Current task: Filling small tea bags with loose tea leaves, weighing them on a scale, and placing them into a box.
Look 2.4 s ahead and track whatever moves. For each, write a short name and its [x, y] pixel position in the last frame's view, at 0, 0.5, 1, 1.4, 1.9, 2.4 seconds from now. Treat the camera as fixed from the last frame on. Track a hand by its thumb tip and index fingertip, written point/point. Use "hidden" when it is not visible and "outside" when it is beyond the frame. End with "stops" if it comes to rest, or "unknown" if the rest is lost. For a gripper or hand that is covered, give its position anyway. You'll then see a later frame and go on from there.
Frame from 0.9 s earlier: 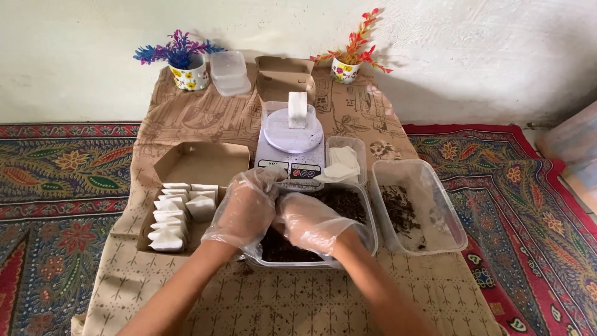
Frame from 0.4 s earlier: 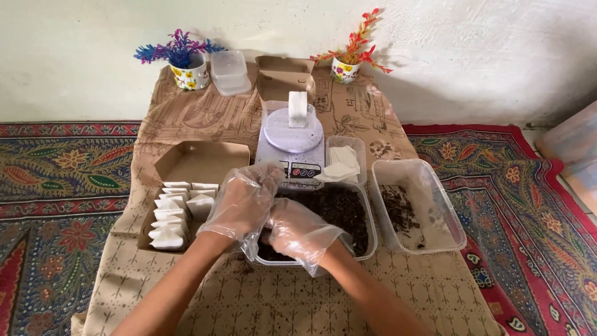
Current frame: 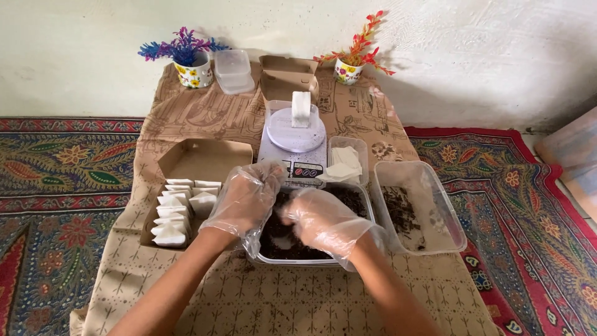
right hand: [291, 234]/[285, 229] [305, 229]/[298, 234] [294, 214]/[288, 207] [264, 237]/[261, 225] [308, 218]/[304, 213] [319, 212]/[314, 211]

